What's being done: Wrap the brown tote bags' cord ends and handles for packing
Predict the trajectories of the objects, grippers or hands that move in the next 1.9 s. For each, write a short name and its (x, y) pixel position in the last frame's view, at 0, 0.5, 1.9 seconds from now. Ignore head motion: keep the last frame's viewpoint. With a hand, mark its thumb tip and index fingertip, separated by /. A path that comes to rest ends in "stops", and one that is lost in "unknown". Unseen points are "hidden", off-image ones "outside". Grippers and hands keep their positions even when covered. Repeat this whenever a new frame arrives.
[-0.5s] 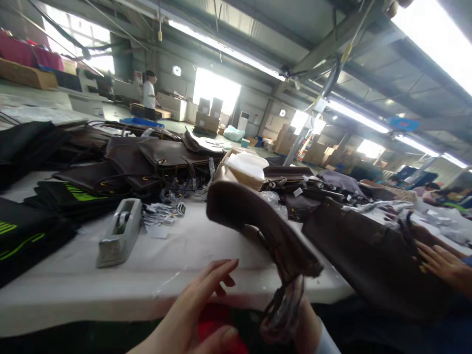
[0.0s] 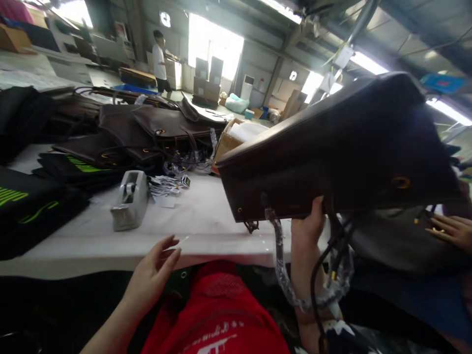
brown tote bag with plastic-wrapped handles: (332, 155) (213, 226) (207, 219)
left hand: (180, 250)/(178, 239) (177, 250)/(168, 239) (236, 248)/(235, 248)
right hand: (319, 198)/(319, 187) (258, 220)/(245, 216) unknown

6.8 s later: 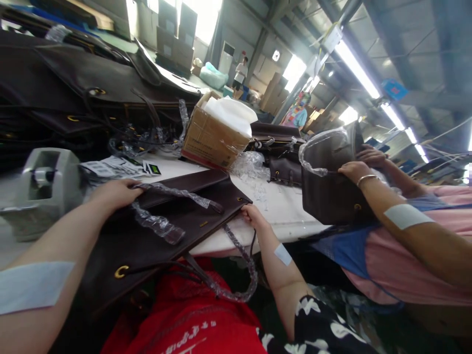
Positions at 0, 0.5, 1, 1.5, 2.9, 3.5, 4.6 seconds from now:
brown tote bag with plastic-wrapped handles: (164, 228) (169, 225) (174, 222) (175, 221) (166, 216) (166, 216) (164, 212)
right hand: (241, 210)/(241, 211) (240, 218)/(241, 220) (227, 227)/(228, 230) (226, 227)/(227, 231) (226, 218)/(225, 220) (168, 267)/(170, 272) (198, 240)/(197, 237)

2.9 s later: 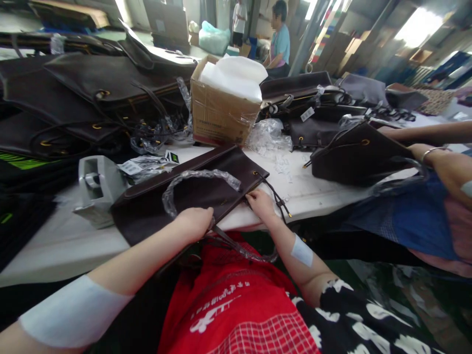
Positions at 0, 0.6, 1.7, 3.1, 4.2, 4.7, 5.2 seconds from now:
brown tote bag with plastic-wrapped handles: (190, 200) (190, 200) (187, 196) (209, 199) (207, 175) (198, 183) (188, 193)
left hand: (208, 231)/(210, 221) (193, 207)/(201, 197) (191, 206)/(197, 198) (204, 196)/(200, 202) unknown
right hand: (247, 195)/(246, 197) (200, 242)/(204, 246) (222, 218)/(222, 215) (234, 207)/(230, 205) (225, 188)/(226, 191) unknown

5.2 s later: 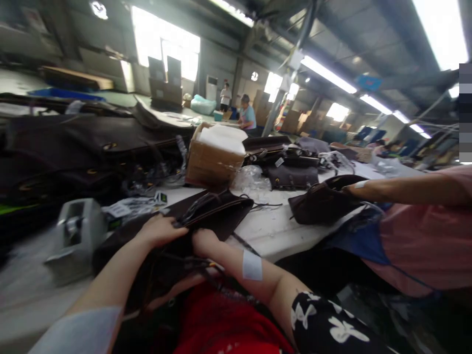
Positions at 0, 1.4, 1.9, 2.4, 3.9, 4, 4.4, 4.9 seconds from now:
brown tote bag with plastic-wrapped handles: (177, 236) hidden (173, 240) (182, 233) (189, 237) stops
right hand: (193, 245)/(193, 243) (266, 211)/(271, 208) (276, 225)/(273, 224) (229, 228)/(223, 227) unknown

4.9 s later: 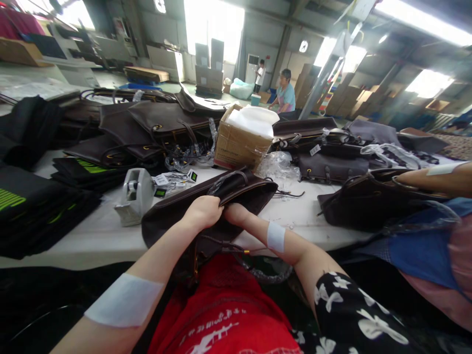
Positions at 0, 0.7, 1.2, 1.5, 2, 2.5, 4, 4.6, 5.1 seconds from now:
brown tote bag with plastic-wrapped handles: (209, 208) (205, 208) (205, 209) (206, 209) (205, 209) (205, 210) (200, 217) (199, 209) (201, 211)
left hand: (223, 206)/(217, 208) (220, 204)/(216, 208) (221, 206)/(216, 208) (220, 207)/(216, 208) (219, 209)/(215, 211) (219, 210)/(216, 212) (220, 239)/(226, 225) (205, 221)/(211, 213) (209, 244)/(209, 225)
right hand: (221, 214)/(219, 214) (219, 220)/(218, 208) (224, 208)/(225, 206) (227, 211)/(228, 208) (211, 226)/(210, 221) (210, 222)/(210, 222) (249, 228)/(248, 229) (260, 223)/(259, 225) (236, 216)/(237, 210)

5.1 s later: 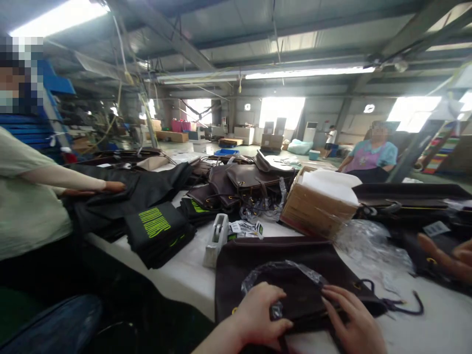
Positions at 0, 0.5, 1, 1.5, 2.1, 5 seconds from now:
folded black dust bags with green lettering: (156, 222) (156, 222) (155, 221) (165, 205) (377, 249) (262, 327)
left hand: (291, 335)/(288, 302) (164, 235)/(158, 223) (171, 239)/(158, 229) (162, 219)/(162, 214) (354, 266)/(376, 254) (253, 352)/(280, 338)
right hand: (325, 306)/(324, 295) (324, 313)/(321, 304) (324, 320)/(322, 310) (334, 325)/(332, 315) outside/(367, 345) (355, 328)/(309, 316)

